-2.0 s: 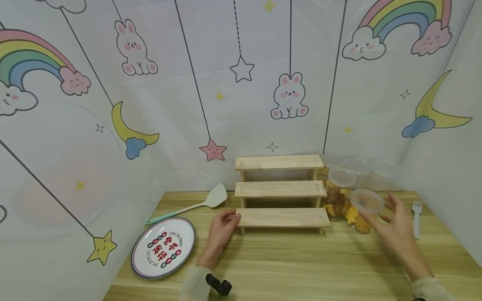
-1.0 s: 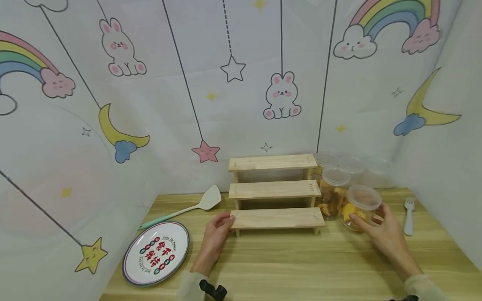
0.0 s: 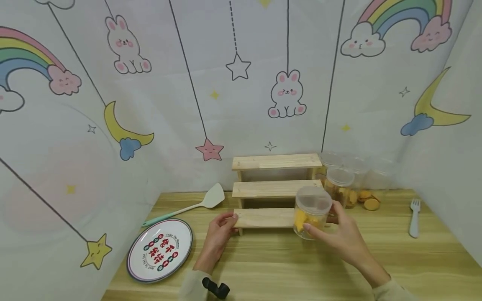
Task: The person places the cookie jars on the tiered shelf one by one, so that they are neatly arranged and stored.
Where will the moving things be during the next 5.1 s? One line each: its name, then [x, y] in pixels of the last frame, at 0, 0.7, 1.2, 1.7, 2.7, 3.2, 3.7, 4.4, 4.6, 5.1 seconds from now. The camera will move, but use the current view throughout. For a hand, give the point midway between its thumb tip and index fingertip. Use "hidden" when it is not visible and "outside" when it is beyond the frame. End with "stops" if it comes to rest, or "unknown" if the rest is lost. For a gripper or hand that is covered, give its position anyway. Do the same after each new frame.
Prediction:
short clear jar of yellow cookies: [311, 213] [256, 207] [252, 206] stops
tall clear jar of mixed cookies: [337, 190] [337, 190] [337, 190] [337, 190] [336, 193] [341, 195] [343, 189] [332, 186] [326, 185] [308, 183]
right hand: [308, 211] [252, 204] [257, 205] [328, 202] [333, 195] [335, 196] [338, 192] [326, 191] [320, 190] [303, 185]

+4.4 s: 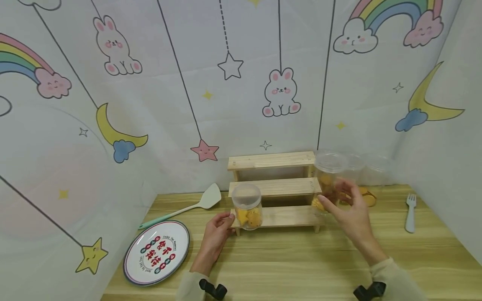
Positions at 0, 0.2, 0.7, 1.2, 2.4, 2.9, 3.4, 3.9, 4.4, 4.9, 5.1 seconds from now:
tall clear jar of mixed cookies: [328, 184] [321, 183] [303, 181] [279, 168] [242, 168] stops
right hand: [322, 188] [316, 188] [299, 183] [275, 169] [239, 169] [263, 169] [349, 182] [372, 180] stops

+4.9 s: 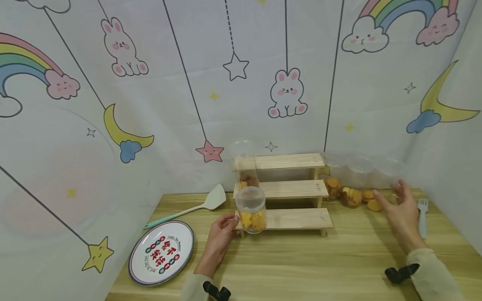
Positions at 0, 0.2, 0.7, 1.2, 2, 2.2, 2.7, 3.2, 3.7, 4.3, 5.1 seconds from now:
tall clear jar of round cookies: [382, 184] [383, 185] [389, 187] [354, 186] [282, 170] [274, 169] stops
right hand: [381, 183] [379, 183] [382, 186] [347, 184] [278, 169] [270, 168] [269, 167] [290, 168] [357, 174] [354, 178] [358, 177]

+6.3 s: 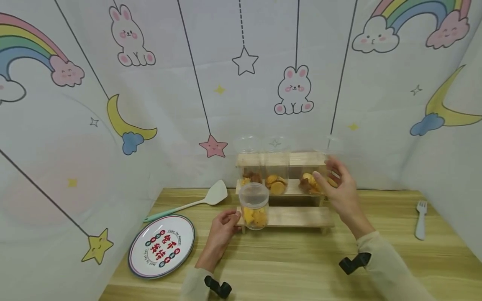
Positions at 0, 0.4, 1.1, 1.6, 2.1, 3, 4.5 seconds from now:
tall clear jar of mixed cookies: [318, 166] [307, 165] stops
clear jar of round cookies: [336, 174] [336, 174] [336, 174] [336, 176] [337, 175] [349, 186] [291, 196]
right hand: [316, 164] [305, 162] [333, 162] [336, 170] [330, 175] [346, 186] [288, 198]

